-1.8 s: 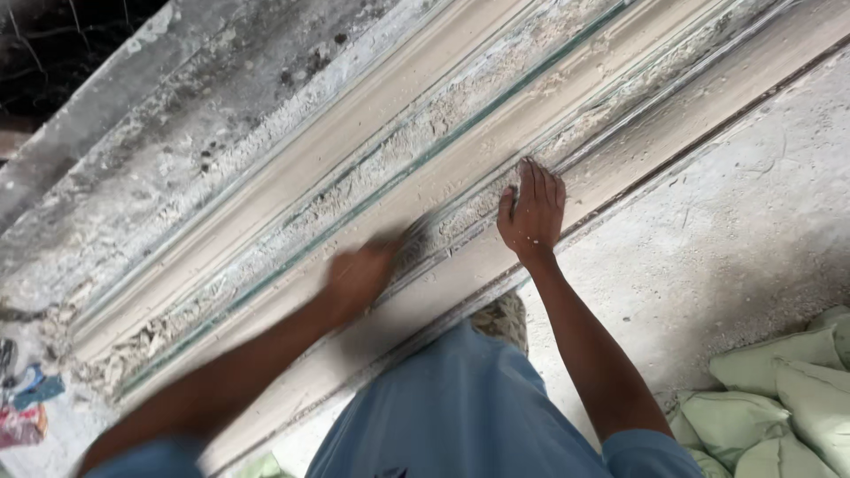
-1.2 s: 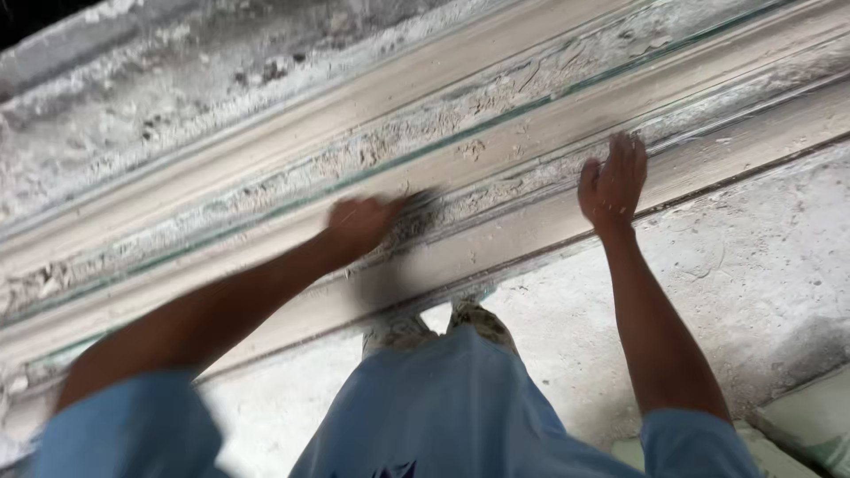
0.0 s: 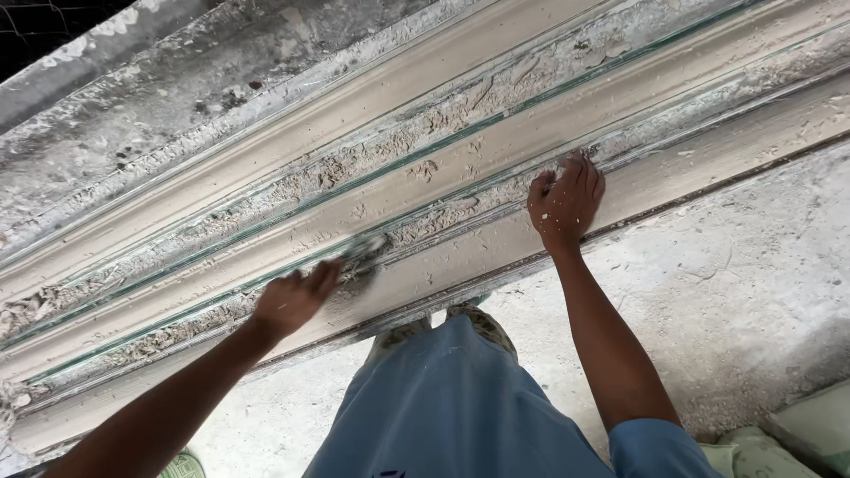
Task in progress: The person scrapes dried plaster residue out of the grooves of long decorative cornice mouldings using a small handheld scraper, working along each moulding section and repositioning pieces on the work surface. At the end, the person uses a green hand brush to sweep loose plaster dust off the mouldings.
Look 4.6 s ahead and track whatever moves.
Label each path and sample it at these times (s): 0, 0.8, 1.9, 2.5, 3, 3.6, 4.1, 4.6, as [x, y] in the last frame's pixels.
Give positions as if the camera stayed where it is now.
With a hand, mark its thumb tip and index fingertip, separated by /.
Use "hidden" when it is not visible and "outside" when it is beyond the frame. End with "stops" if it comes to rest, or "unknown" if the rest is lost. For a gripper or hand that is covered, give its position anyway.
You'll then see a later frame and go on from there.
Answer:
small metal scraper: [353, 259] [429, 216] [616, 146] [621, 143] [705, 99] [700, 97] [751, 60] [834, 30]
left hand: [330, 273]/[353, 248] [399, 236]/[429, 204] [580, 168]/[596, 140] [614, 163]/[613, 146] [661, 128]/[670, 107] [689, 113]/[696, 93] [730, 89]/[738, 79] [794, 67]/[806, 50]
right hand: [550, 167]/[565, 153] [563, 177]/[565, 170] [758, 80]/[783, 40] [781, 79]/[797, 38] [790, 77]/[804, 39] outside outside outside

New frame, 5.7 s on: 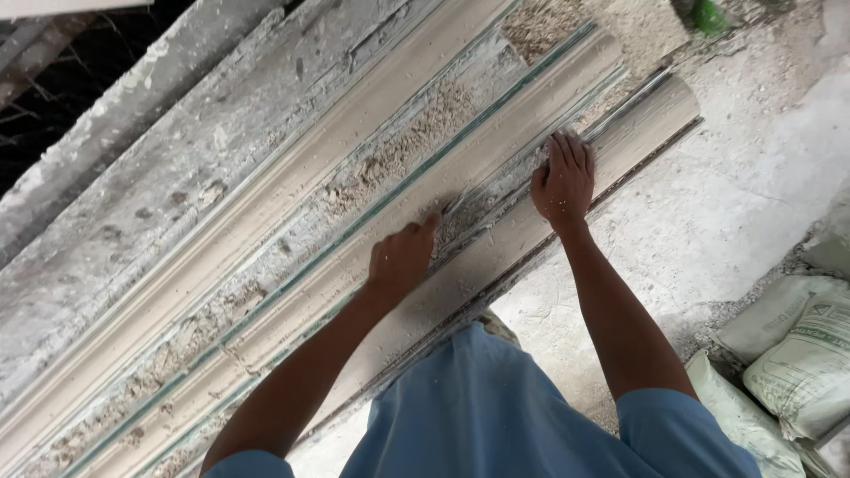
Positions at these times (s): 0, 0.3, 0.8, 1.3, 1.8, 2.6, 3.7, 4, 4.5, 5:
small metal scraper: [444, 211] [443, 200] [451, 206] [446, 212] [502, 159] [468, 182] [511, 148] [544, 125] [548, 116] [571, 122]
left hand: [433, 238]/[437, 211] [439, 207]/[446, 195] [449, 226]/[456, 201] [434, 233]/[440, 207] [470, 199]/[478, 172] [450, 210]/[462, 183] [507, 168]/[514, 145] [530, 148]/[537, 122] [551, 127]/[555, 104] [565, 136]/[572, 112]
right hand: [544, 152]/[549, 124] [546, 145]/[550, 117] [550, 150]/[551, 120] [548, 159]/[549, 136] [544, 157]/[549, 129] [576, 127]/[588, 98] [573, 133]/[582, 107] [576, 133]/[581, 108] [578, 127]/[579, 117] [575, 141]/[574, 134]

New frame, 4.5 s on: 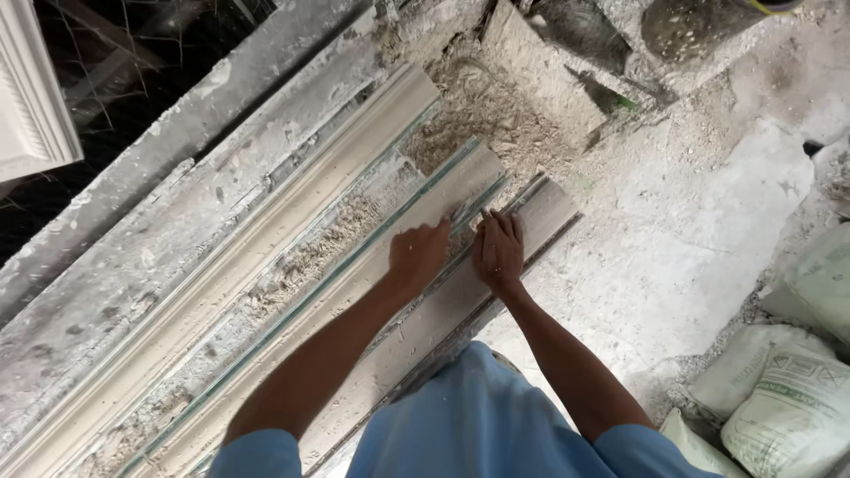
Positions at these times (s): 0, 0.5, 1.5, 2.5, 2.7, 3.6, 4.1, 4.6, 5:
small metal scraper: [453, 216] [474, 221] [311, 391] outside outside outside outside outside outside
left hand: [455, 227]/[459, 205] [470, 233]/[474, 212] [332, 414]/[307, 405] outside outside outside outside outside outside
right hand: [481, 225]/[482, 215] [481, 236]/[481, 228] [444, 237]/[442, 233] outside outside outside outside outside outside

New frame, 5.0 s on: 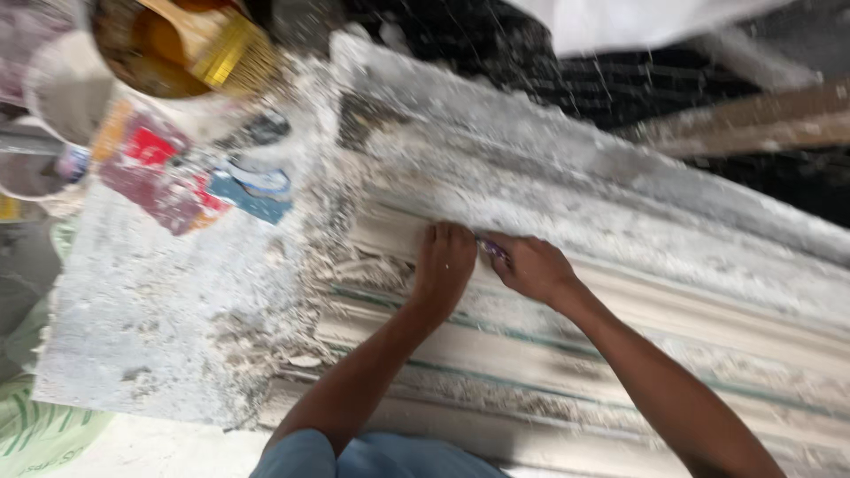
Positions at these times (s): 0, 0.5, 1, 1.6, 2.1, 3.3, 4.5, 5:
small metal scraper: [486, 244] [490, 247] [418, 219] [482, 219] [457, 227] [378, 203] [524, 241] [550, 247]
left hand: [464, 247]/[460, 236] [452, 237]/[448, 235] [417, 222]/[415, 216] [407, 226]/[403, 197] [429, 252]/[429, 237] [369, 220]/[390, 207] [484, 237]/[506, 231] [515, 240]/[511, 239]
right hand: [501, 261]/[490, 239] [480, 253]/[469, 230] [450, 244]/[441, 218] [488, 237]/[483, 220] [468, 229]/[452, 224] [583, 325]/[611, 309] [584, 319]/[609, 299] [581, 321]/[612, 300]

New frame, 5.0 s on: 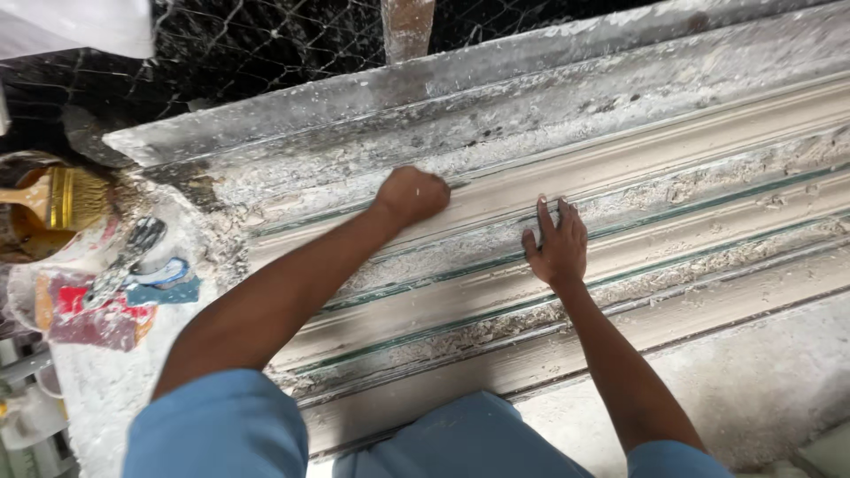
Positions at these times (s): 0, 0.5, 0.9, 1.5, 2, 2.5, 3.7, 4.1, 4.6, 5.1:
small metal scraper: [450, 187] [370, 209] [433, 196] [445, 195] [453, 186] [430, 174] [475, 169] [442, 172] [446, 173] [448, 174]
left hand: [416, 200]/[416, 202] [353, 219]/[383, 209] [403, 207]/[418, 193] [425, 205]/[440, 190] [423, 202]/[443, 185] [419, 189]/[416, 170] [445, 181]/[455, 162] [429, 172]/[427, 165] [437, 183]/[440, 170] [448, 187]/[459, 166]
right hand: [526, 231]/[540, 197] [524, 231]/[538, 197] [523, 238]/[538, 205] [522, 234]/[537, 202] [512, 234]/[527, 201] [554, 213]/[567, 179] [614, 207]/[633, 176] stops

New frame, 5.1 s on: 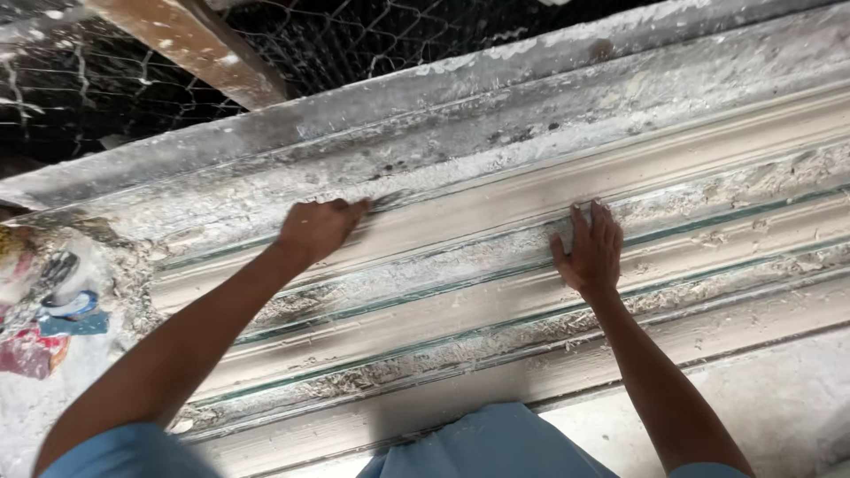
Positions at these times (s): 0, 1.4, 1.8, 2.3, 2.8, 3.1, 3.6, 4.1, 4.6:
small metal scraper: [376, 203] [490, 187] [528, 177] [473, 190] [433, 175] [560, 145] [573, 161] [535, 168] [543, 166]
left hand: [373, 218]/[389, 194] [460, 201]/[471, 191] [497, 192]/[495, 190] [466, 199]/[485, 187] [438, 179]/[435, 171] [546, 156]/[541, 151] [541, 171]/[542, 155] [533, 174]/[551, 159] [558, 178]/[562, 162]
right hand: [556, 236]/[577, 205] [558, 233]/[575, 204] [553, 235]/[571, 208] [546, 234]/[566, 207] [544, 236]/[556, 204] [647, 200]/[662, 171] [682, 211]/[696, 179] [688, 196]/[705, 167] [689, 194]/[706, 165]

